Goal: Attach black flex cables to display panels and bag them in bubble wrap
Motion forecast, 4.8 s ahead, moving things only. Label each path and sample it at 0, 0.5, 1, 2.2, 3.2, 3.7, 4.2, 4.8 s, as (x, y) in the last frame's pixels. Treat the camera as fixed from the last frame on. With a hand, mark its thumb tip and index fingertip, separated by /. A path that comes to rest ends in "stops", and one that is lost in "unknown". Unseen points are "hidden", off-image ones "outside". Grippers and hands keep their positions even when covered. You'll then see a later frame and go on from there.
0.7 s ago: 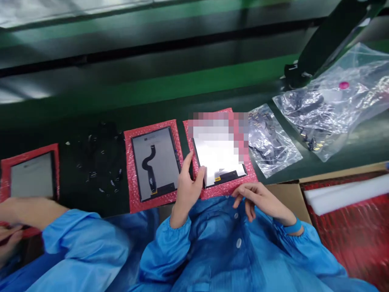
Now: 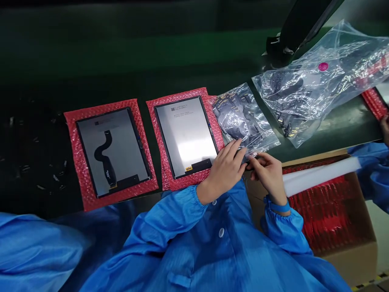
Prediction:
black S-shaped flex cable: hidden hidden hidden (288, 115) (190, 139) stops
left hand: (244, 163)/(247, 150) (243, 163)/(246, 149) (246, 162)/(248, 146) (247, 173)/(247, 155) (190, 178)/(195, 169) stops
right hand: (249, 156)/(250, 156) (248, 153)/(252, 153) (258, 153)/(259, 160) (262, 158)/(264, 161) (191, 165)/(201, 161) (196, 167)/(200, 169) stops

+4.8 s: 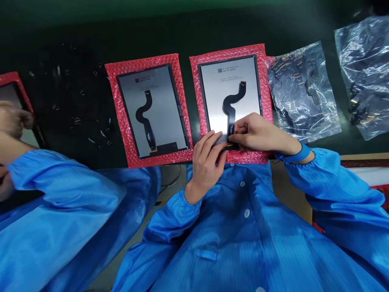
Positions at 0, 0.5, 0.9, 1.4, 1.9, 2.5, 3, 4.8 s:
black S-shaped flex cable: (228, 105) (227, 108) (226, 109) (224, 108) (225, 104) (224, 107) (224, 107) (198, 111)
right hand: (228, 142)/(238, 145) (230, 141)/(243, 146) (229, 141)/(241, 146) (229, 142)/(241, 147) (226, 140)/(239, 145) (227, 141)/(237, 146) (229, 140)/(237, 146) (206, 140)/(210, 141)

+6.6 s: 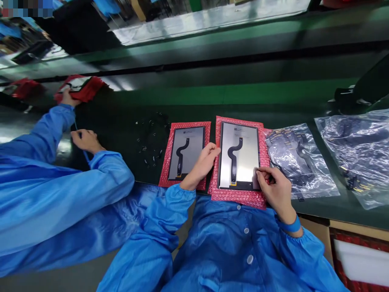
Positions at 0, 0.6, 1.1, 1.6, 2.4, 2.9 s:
silver-backed display panel: (239, 156) (190, 155) (185, 153) (186, 147) stops
black S-shaped flex cable: (231, 152) (182, 151) (177, 149) (182, 144) stops
pink bubble wrap bag: (239, 160) (191, 158) (186, 156) (185, 151) stops
left hand: (222, 148)/(217, 153) (180, 151)/(176, 142) (177, 149)/(173, 142) (193, 149)/(193, 143) (284, 171)/(289, 149) (280, 167)/(287, 146)
right hand: (261, 173)/(257, 174) (262, 175)/(262, 175) (261, 175)/(260, 174) (282, 177)/(278, 177) (298, 190)/(296, 195) (311, 209)/(310, 199)

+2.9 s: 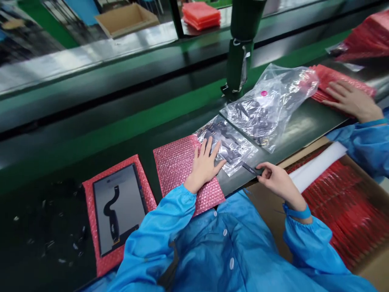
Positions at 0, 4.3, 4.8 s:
pink bubble wrap bag: hidden (173, 131) (179, 140)
right hand: (258, 177)/(255, 170) (169, 124)/(173, 136) (182, 114)/(188, 113)

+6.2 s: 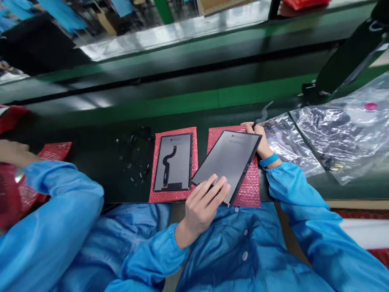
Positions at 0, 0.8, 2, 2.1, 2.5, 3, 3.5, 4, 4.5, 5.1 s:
silver-backed display panel: (227, 165) (222, 159) (227, 154) stops
black S-shaped flex cable: (263, 116) (265, 113) (254, 108) (253, 108) (251, 116) (252, 138) (248, 140) (240, 145) (230, 179) (225, 167)
pink bubble wrap bag: (237, 169) (224, 165) (227, 159) stops
left hand: (221, 195)/(232, 186) (232, 186)/(248, 172) (238, 183)/(248, 165) (240, 185)/(250, 168) (230, 191)/(236, 180) (230, 192)/(233, 179) (223, 188)/(225, 177) (223, 186)/(224, 172) (218, 183)/(225, 169) (222, 181)/(227, 191)

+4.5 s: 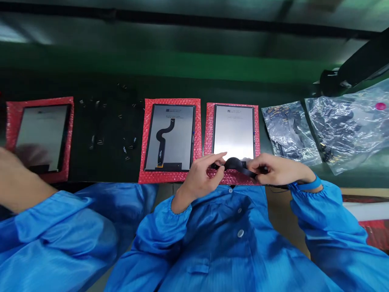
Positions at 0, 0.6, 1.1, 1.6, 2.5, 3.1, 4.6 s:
black S-shaped flex cable: (235, 164) (232, 150) (220, 147) (223, 146) (218, 149) (205, 159) (226, 169)
left hand: (222, 167)/(230, 153) (231, 166)/(231, 175) (231, 161)/(226, 172) (231, 160)/(229, 177) (220, 156)/(218, 147) (215, 161)/(213, 160) (224, 166)/(225, 168)
right hand: (257, 180)/(267, 175) (249, 155)/(251, 157) (246, 143)/(245, 142) (228, 168)/(228, 165) (226, 169)/(231, 172) (228, 171)/(230, 175) (228, 170)/(234, 178)

